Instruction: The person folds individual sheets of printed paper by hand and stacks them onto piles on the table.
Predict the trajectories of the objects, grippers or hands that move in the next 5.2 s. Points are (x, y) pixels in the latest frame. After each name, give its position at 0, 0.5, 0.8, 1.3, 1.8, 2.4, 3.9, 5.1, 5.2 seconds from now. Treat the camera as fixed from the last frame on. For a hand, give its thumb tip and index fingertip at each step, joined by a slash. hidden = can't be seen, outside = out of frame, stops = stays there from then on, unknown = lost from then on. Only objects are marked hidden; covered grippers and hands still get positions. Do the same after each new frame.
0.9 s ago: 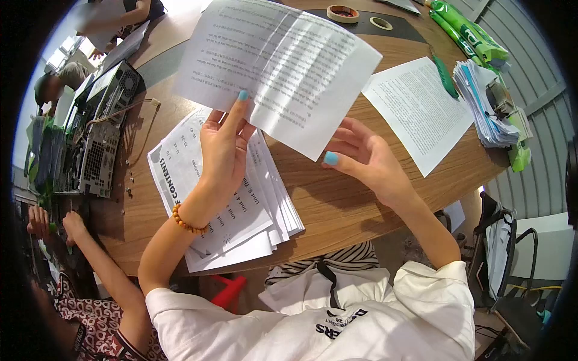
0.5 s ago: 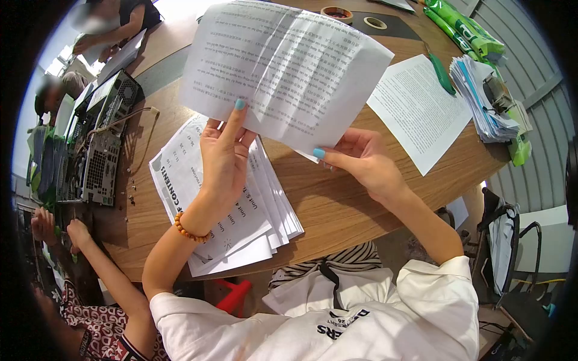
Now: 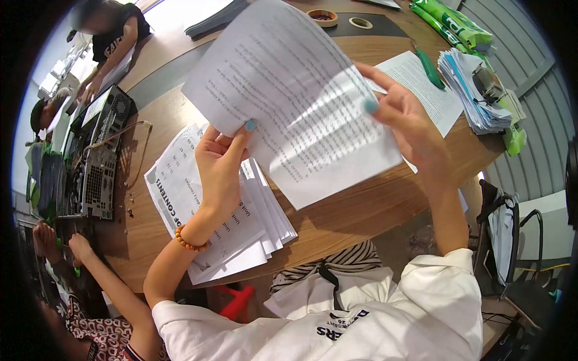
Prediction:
creased printed paper sheet: (294, 108) (286, 109) (277, 106) (195, 147) (201, 202) (207, 209) (205, 202) stops
left hand: (246, 129)/(245, 119) (236, 121)/(236, 118) (228, 119)/(228, 118) (139, 147)/(139, 132) (199, 192)/(193, 164) (219, 152)/(223, 143) (242, 324)/(239, 323) unknown
right hand: (376, 108)/(344, 71) (342, 135)/(338, 117) (342, 144)/(340, 134) (287, 197)/(292, 127) (252, 238)/(240, 200) (255, 239)/(257, 215) (247, 263)/(233, 233) unknown

